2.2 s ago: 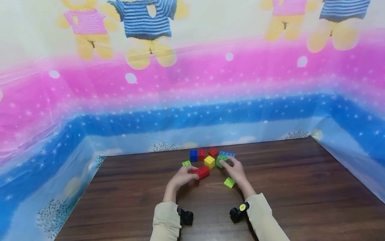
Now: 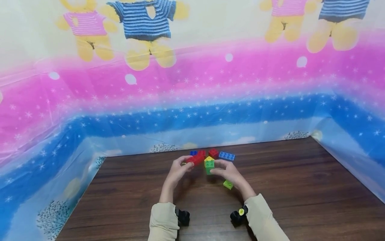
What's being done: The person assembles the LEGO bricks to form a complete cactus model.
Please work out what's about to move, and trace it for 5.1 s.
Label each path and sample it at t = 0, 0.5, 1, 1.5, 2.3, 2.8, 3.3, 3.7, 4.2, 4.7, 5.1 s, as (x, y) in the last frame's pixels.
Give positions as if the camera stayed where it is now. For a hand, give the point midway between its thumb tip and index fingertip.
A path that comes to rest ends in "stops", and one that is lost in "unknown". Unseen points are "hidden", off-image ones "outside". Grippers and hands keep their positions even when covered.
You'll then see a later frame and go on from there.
green square LEGO brick: (209, 167) (202, 172) (202, 174) (201, 175) (201, 177) stops
long red LEGO brick: (195, 160) (197, 157) (202, 158) (204, 160) (203, 164) (203, 167) stops
left hand: (190, 158) (191, 156) (194, 158) (196, 160) (196, 163) (196, 164) stops
right hand: (207, 163) (200, 168) (199, 169) (199, 168) (198, 170) (199, 170) (200, 170) stops

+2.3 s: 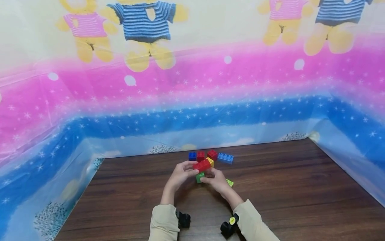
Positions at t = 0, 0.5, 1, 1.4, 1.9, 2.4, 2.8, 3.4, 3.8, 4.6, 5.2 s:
right hand: (197, 171) (198, 171) (199, 171) (199, 170) (201, 169) (201, 168) (201, 169) (200, 169) (201, 169) (201, 165) (201, 164)

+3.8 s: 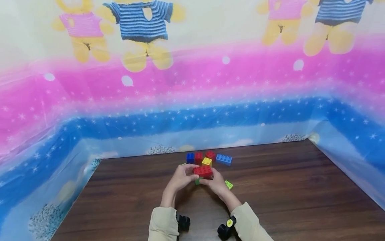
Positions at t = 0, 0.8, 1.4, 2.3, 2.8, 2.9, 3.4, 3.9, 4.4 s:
left hand: (195, 169) (195, 169) (195, 168) (181, 161) (181, 161) (182, 163) (180, 165) stops

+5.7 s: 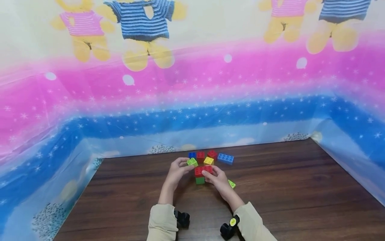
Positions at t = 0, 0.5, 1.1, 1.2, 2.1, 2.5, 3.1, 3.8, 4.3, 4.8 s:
lime green square LEGO brick: (192, 163) (196, 164) (197, 165) (197, 165) (198, 166) stops
left hand: (188, 160) (192, 161) (193, 162) (193, 162) (195, 164) stops

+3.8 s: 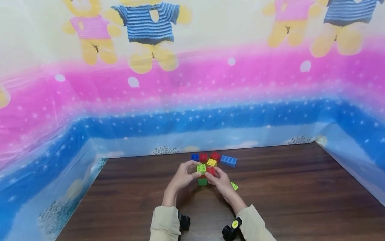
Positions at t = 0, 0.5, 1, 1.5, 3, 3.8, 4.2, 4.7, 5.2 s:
right hand: (203, 167) (205, 165) (204, 166) (204, 166) (207, 162) (227, 149) (230, 149) (225, 155) (225, 158)

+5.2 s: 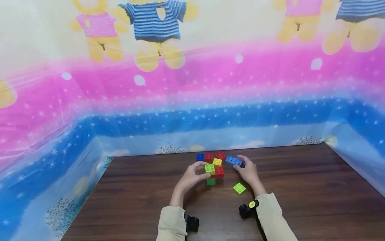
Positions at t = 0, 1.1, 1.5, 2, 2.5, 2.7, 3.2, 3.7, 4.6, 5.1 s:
long light blue LEGO brick: (234, 161) (235, 160) (235, 158) (226, 155) (212, 156) (207, 159) (205, 164) stops
right hand: (230, 158) (231, 157) (231, 156) (223, 152) (210, 154) (205, 157) (202, 161) stops

